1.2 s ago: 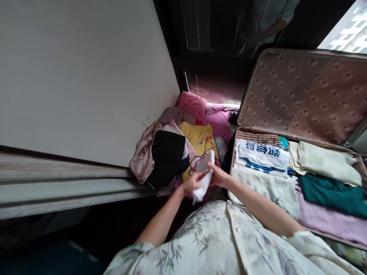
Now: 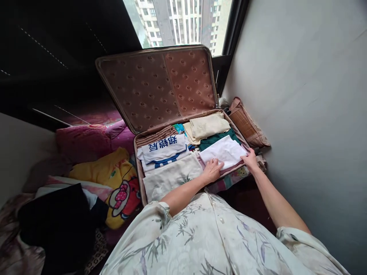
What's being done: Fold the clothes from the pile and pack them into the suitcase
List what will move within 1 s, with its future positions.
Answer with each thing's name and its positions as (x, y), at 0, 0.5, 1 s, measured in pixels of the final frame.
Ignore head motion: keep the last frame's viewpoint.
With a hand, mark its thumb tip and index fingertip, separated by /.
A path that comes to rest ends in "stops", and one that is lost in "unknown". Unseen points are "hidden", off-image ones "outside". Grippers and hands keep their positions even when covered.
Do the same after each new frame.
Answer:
left hand: (221, 172)/(225, 165) (221, 175)/(221, 167) (103, 217)/(102, 212)
right hand: (240, 155)/(244, 146) (220, 159)/(222, 149) (213, 158)/(213, 147)

